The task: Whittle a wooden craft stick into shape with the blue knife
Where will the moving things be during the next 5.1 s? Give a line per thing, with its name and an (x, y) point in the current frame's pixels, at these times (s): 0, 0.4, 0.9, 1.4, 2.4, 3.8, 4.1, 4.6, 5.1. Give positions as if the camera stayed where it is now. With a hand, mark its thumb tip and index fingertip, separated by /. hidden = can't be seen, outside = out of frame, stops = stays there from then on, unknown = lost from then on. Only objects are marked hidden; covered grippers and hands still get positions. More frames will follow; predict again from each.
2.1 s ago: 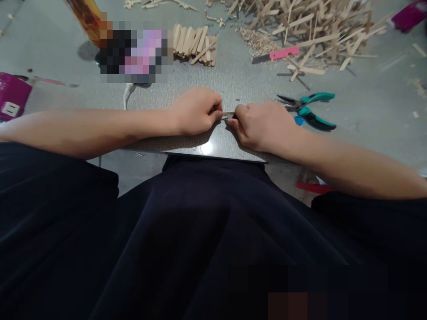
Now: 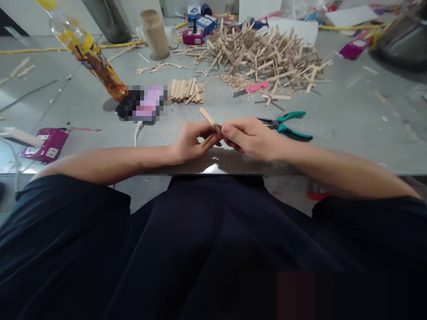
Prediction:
wooden craft stick: (211, 123) (211, 125) (208, 115) (209, 117) (211, 122) (214, 122) stops
blue and black utility knife: (221, 131) (232, 137) (236, 147) (234, 153) (233, 161) (239, 159) stops
left hand: (229, 142)/(221, 141) (218, 135)/(215, 144) (218, 126)/(207, 139) (216, 123)/(204, 140) (215, 127)/(206, 142) (217, 129)/(206, 145) (219, 127)/(207, 144) (224, 133)/(199, 148) (221, 130)/(201, 149)
right hand: (215, 126)/(231, 145) (210, 148)/(221, 149) (205, 120)/(219, 137) (206, 124)/(210, 134) (210, 131)/(211, 136) (211, 132)/(214, 140) stops

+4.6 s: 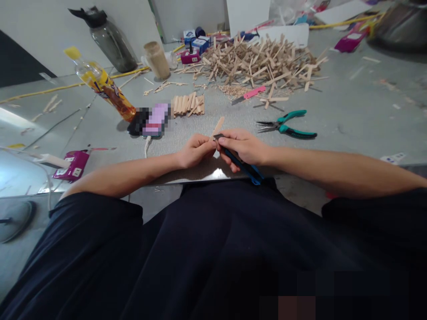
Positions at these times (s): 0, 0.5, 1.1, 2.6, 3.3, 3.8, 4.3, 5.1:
blue and black utility knife: (240, 162) (241, 163) (252, 164) (245, 162) (251, 167) (257, 163) (253, 163) (247, 162)
left hand: (225, 140)/(204, 156) (222, 137)/(206, 157) (226, 145)/(206, 158) (224, 141)/(206, 158) (231, 148)/(207, 159) (224, 151)/(208, 159) stops
right hand: (212, 140)/(216, 147) (213, 140)/(217, 148) (215, 144)/(222, 150) (214, 140)/(218, 147) (214, 146)/(224, 151) stops

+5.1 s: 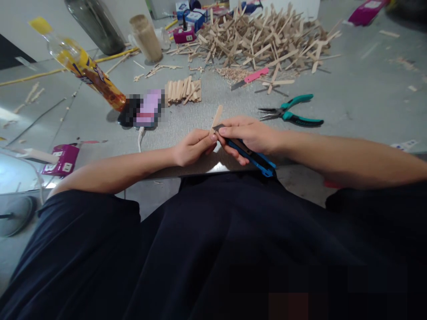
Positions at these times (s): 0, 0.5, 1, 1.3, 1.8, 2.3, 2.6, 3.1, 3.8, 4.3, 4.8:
right hand: (213, 133)/(220, 141) (210, 125)/(219, 135) (210, 135)/(219, 146) (209, 134)/(222, 143) (209, 132)/(221, 142) (212, 134)/(223, 144) (214, 138)/(223, 146) (206, 135)/(222, 145) (211, 133)/(221, 142) (210, 133)/(222, 142) (212, 130)/(222, 139)

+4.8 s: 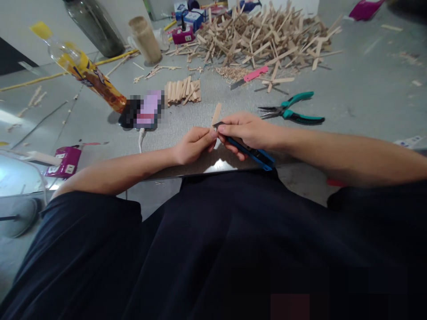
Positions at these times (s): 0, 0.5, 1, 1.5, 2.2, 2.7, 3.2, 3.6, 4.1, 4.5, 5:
blue and black utility knife: (248, 148) (244, 143) (244, 151) (244, 148) (244, 149) (244, 150) (244, 154) (253, 162) (251, 155) (250, 148) (246, 150)
left hand: (225, 132)/(207, 151) (225, 131)/(205, 152) (225, 132)/(205, 152) (224, 128)/(205, 148) (223, 126)/(204, 144) (221, 129)/(206, 145) (223, 133)/(209, 148) (220, 140)/(210, 150) (221, 140)/(214, 150) (223, 134)/(215, 148) (224, 132)/(208, 147)
right hand: (211, 129)/(221, 139) (210, 121)/(221, 133) (210, 130)/(221, 139) (208, 128)/(221, 138) (205, 127)/(220, 138) (205, 129)/(220, 139) (212, 131)/(221, 140) (215, 135)/(224, 147) (213, 136)/(223, 144) (211, 131)/(219, 139) (212, 131)/(221, 139)

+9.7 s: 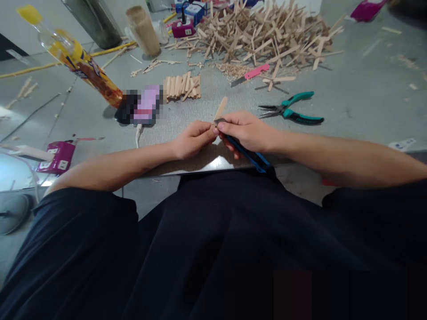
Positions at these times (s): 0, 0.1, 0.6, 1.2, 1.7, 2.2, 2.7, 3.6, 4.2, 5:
left hand: (228, 130)/(207, 144) (228, 131)/(208, 144) (227, 131)/(206, 145) (224, 136)/(207, 148) (222, 141)/(207, 148) stops
right hand: (208, 126)/(221, 137) (209, 127)/(221, 137) (210, 129)/(220, 138) (208, 133)/(219, 140) (209, 138)/(218, 142) (209, 142)/(222, 143) stops

